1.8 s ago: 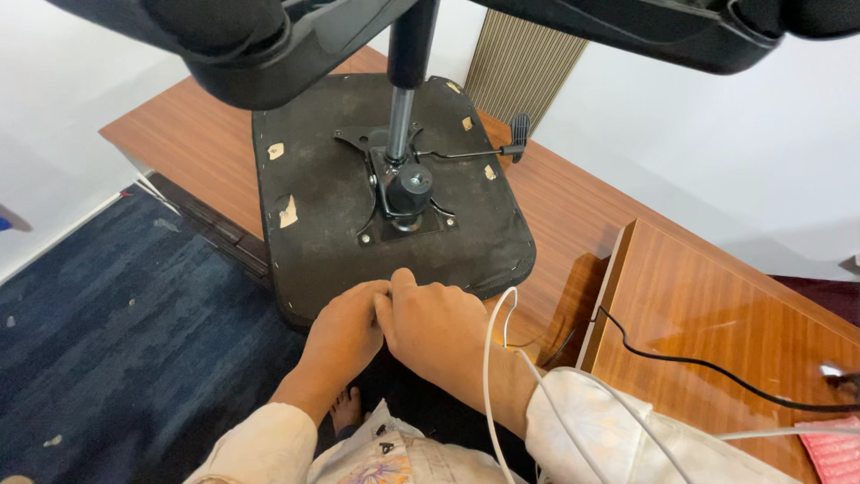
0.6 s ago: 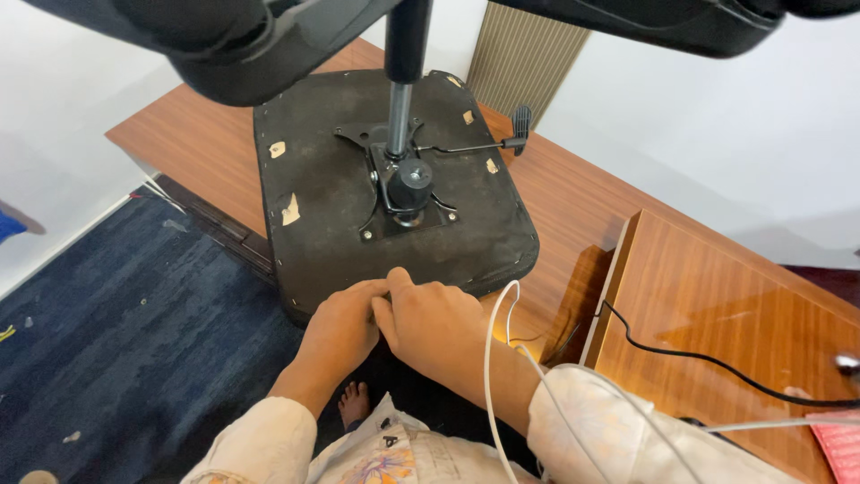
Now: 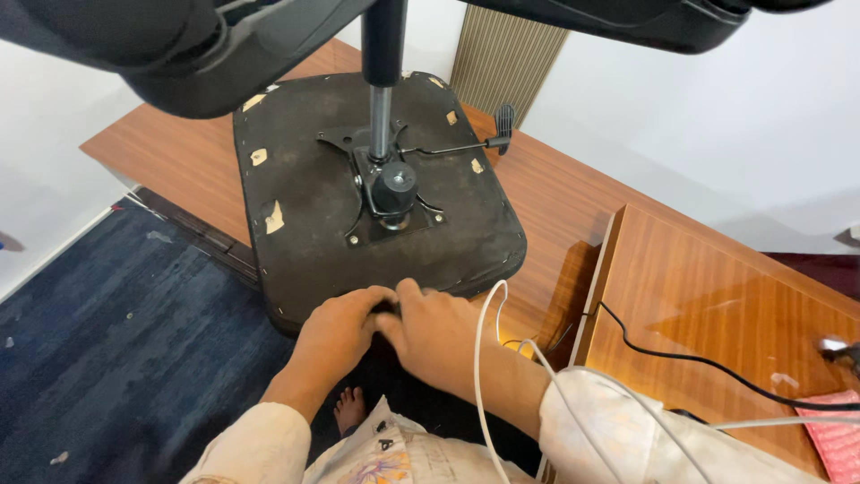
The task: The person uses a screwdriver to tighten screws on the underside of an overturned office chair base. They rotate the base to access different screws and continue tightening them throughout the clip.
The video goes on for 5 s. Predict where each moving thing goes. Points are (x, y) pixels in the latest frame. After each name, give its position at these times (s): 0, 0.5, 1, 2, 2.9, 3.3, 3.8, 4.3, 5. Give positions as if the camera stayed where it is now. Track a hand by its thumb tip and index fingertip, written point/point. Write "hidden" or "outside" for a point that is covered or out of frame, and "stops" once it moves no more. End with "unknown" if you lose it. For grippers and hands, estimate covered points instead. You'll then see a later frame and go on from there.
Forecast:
right hand: (380, 319)/(401, 301) (368, 327)/(386, 304) (365, 298)/(388, 296) (379, 333)/(378, 302) (397, 331)/(382, 293) (364, 312)/(389, 297) (377, 311)/(405, 299) (380, 309)/(400, 301) (369, 312)/(394, 299)

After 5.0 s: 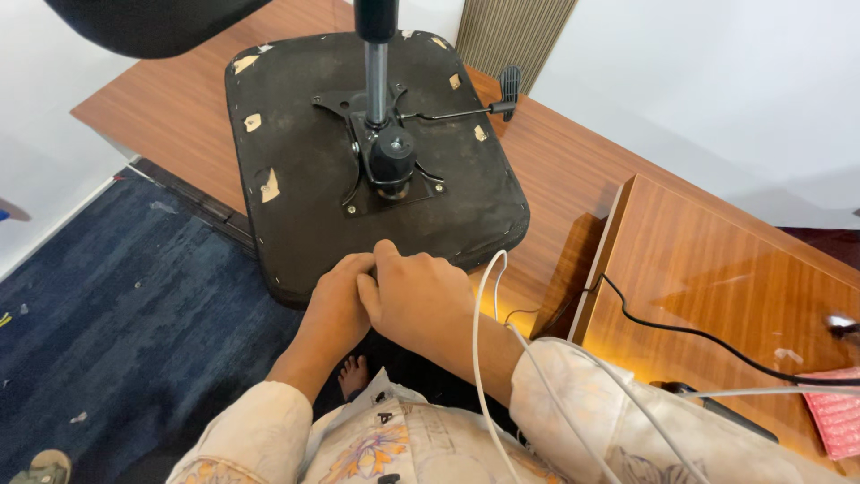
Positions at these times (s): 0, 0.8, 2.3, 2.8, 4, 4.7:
black-handled screwdriver: hidden (369, 279) (467, 160) (451, 144) hidden hidden
left hand: (377, 282)/(384, 263) (373, 287)/(381, 263) (392, 188)/(390, 142) (363, 185)/(376, 145) (384, 162)/(381, 142) (387, 170)/(381, 152)
right hand: (363, 282)/(389, 270) (383, 298)/(384, 274) (454, 161)/(475, 131) (445, 152)/(460, 118) (393, 142)/(406, 127) (401, 150)/(408, 117)

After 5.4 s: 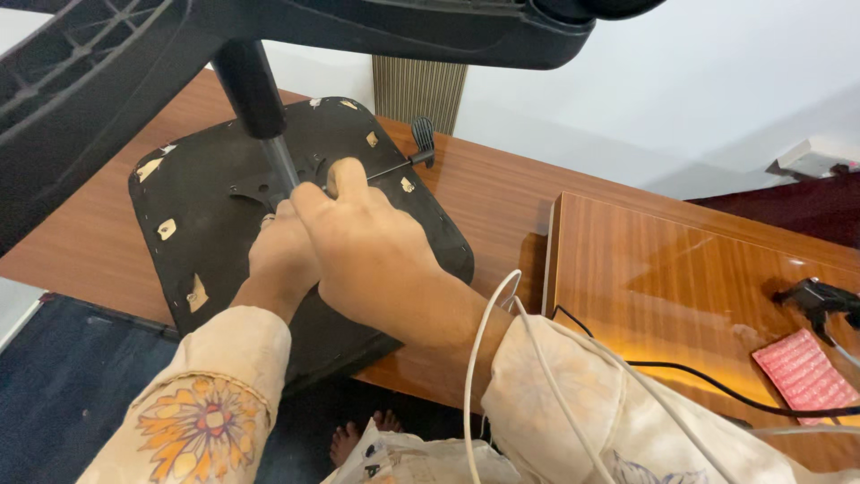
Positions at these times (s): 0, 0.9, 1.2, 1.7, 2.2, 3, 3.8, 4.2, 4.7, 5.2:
right hand: (324, 248)/(306, 211) (349, 232)/(355, 213) (351, 248)/(333, 213) (320, 221)/(329, 205) (342, 225)/(345, 195) (330, 251)/(301, 221) (348, 251)/(328, 209) (338, 236)/(331, 203) (330, 230)/(327, 206) (341, 229)/(348, 207)

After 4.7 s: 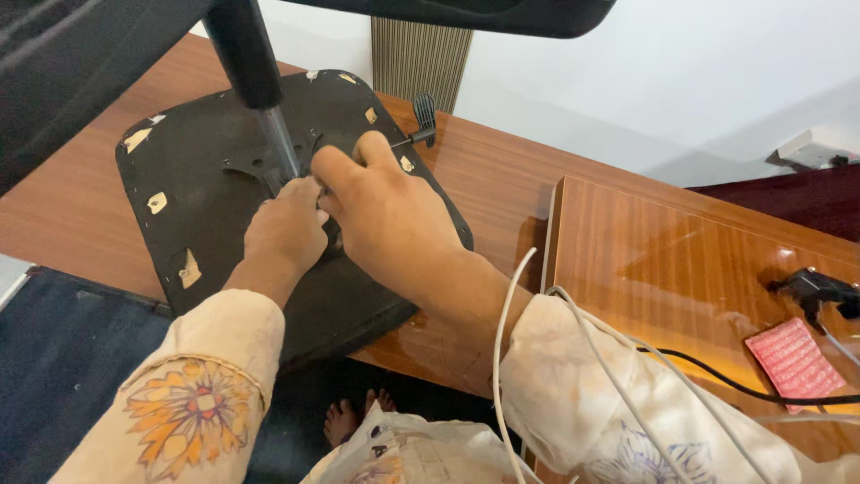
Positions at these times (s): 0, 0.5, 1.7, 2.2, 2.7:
black-handled screwdriver: (330, 185) (331, 182) (308, 170) (322, 158) (321, 154)
right hand: (333, 204)/(329, 178) (343, 204)/(350, 181) (320, 195)/(325, 170) (331, 179)/(342, 156) (328, 169)/(329, 140)

